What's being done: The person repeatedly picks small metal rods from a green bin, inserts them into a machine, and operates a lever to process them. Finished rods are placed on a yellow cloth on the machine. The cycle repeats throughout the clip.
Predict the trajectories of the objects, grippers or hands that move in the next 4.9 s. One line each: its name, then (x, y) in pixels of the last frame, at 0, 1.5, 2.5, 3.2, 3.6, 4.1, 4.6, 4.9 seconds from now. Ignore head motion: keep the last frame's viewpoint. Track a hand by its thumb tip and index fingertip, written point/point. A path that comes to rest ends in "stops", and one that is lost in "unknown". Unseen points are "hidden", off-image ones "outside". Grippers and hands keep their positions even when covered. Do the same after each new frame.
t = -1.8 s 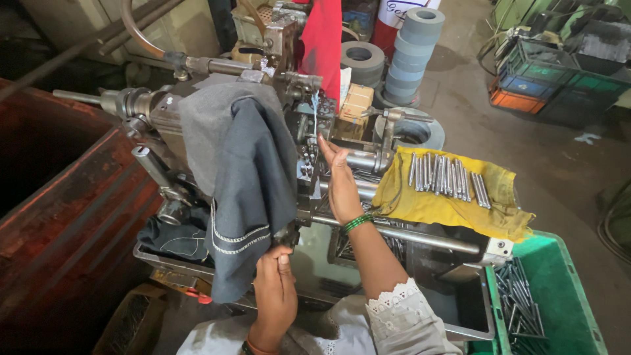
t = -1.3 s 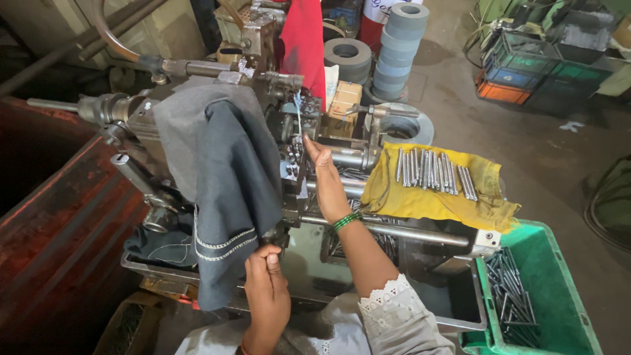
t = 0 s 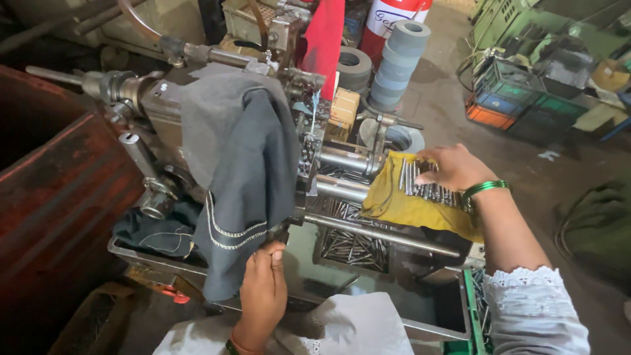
small steel rod: hidden hidden hidden (443, 183) (464, 198) hidden hidden hidden
right hand: (418, 182)/(418, 156) (430, 188)/(430, 162) (429, 197)/(426, 166) (458, 172)/(464, 164) (467, 195)/(467, 188) (445, 195)/(446, 170) (437, 179)/(447, 161) (449, 168)/(459, 163)

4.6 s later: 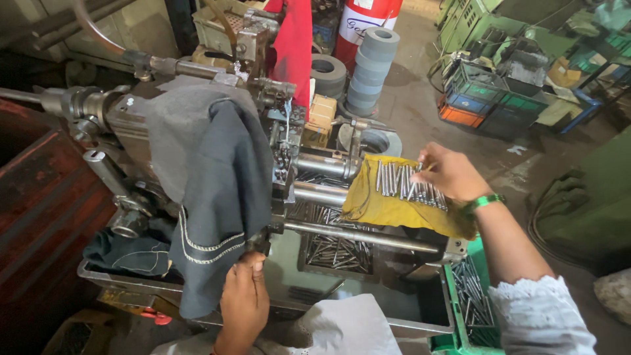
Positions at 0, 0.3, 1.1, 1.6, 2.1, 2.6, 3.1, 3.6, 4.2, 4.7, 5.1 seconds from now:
small steel rod: hidden hidden hidden hidden hidden hidden hidden hidden (391, 176) (322, 148) (320, 148)
right hand: (412, 180)/(421, 162) (422, 169)/(431, 163) (400, 193)/(402, 165) (402, 183)/(418, 161) (410, 179)/(422, 172) (398, 174)/(398, 162) (407, 164)/(418, 156) (391, 184)/(394, 173) (388, 189)/(399, 179) (335, 169)/(332, 152) (292, 138)/(295, 147)

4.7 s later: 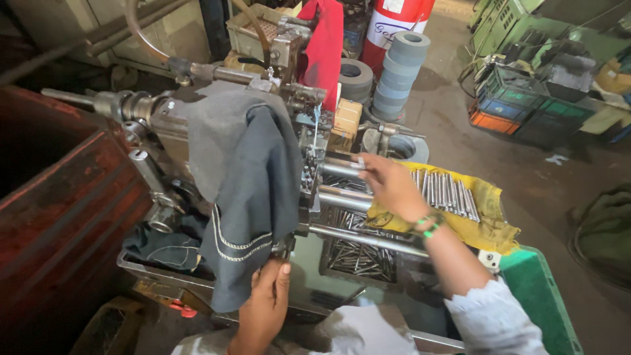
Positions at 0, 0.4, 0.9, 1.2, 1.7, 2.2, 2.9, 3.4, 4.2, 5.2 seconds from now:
small steel rod: (348, 155) (346, 154) (343, 154) (341, 153) (321, 149) hidden hidden hidden hidden hidden
small steel rod: hidden (328, 165) (336, 167) (358, 166) hidden hidden hidden hidden hidden hidden
left hand: (286, 271)/(287, 262) (288, 273)/(289, 264) (288, 273)/(289, 264) (288, 271)/(289, 263) (285, 271)/(286, 267) (286, 268)/(286, 266) (288, 269)/(286, 262) (284, 269)/(285, 263) (354, 328)/(380, 336) (370, 325)/(409, 341)
right hand: (360, 176)/(358, 158) (318, 144)/(321, 152) (322, 149)/(330, 158) (355, 148)/(354, 159) (340, 149)/(333, 146) (332, 156)/(319, 143) (338, 166)/(319, 151) stops

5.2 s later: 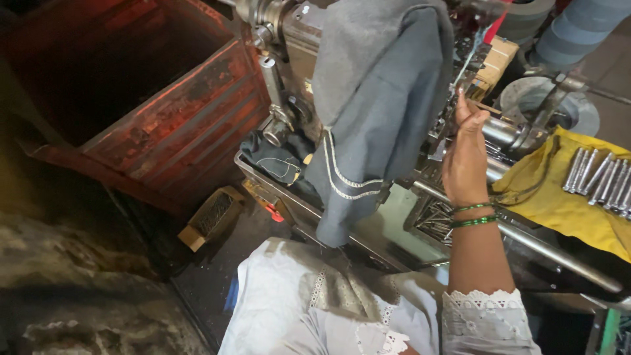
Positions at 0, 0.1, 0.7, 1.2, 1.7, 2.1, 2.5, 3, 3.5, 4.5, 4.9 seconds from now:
left hand: (468, 307)/(516, 346) (466, 303)/(513, 342) (456, 285)/(507, 328) (438, 250)/(487, 288) (429, 224)/(460, 261) (432, 256)/(440, 252) (381, 227)/(393, 223) (394, 221)/(406, 214) (402, 226)/(404, 223) (404, 219)/(404, 220) (404, 219)/(404, 220)
right hand: (484, 116)/(455, 90) (487, 115)/(457, 90) (486, 116)/(457, 91) (468, 118)/(446, 91) (480, 115)/(456, 91) (481, 116)/(458, 92) (480, 116)/(459, 88) (475, 118)/(458, 91) stops

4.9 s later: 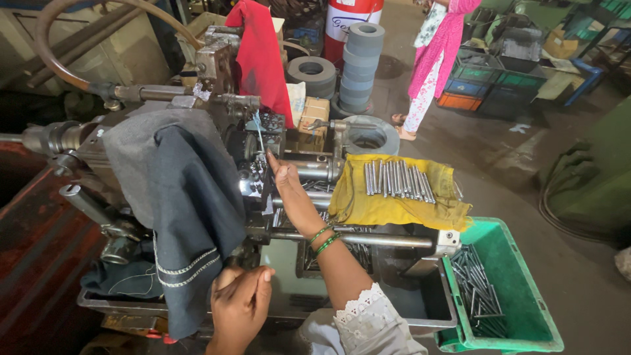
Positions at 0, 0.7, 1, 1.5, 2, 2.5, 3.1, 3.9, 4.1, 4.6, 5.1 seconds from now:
right hand: (281, 169)/(268, 152) (281, 169)/(268, 154) (322, 161)/(323, 149) (394, 165)/(404, 164) (396, 162)/(405, 156) (334, 153)/(329, 151) (339, 157)/(331, 153) (332, 160)/(329, 155) (329, 161)/(328, 156) stops

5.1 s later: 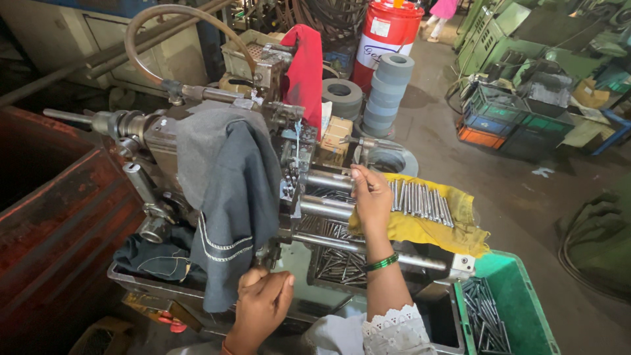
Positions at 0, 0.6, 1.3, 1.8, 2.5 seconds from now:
small steel rod: (340, 168) (331, 167) hidden hidden (323, 168)
right hand: (354, 173)/(354, 167) (344, 169)/(347, 167) (302, 155)/(306, 164) (306, 157)/(307, 168) (340, 163)/(334, 160)

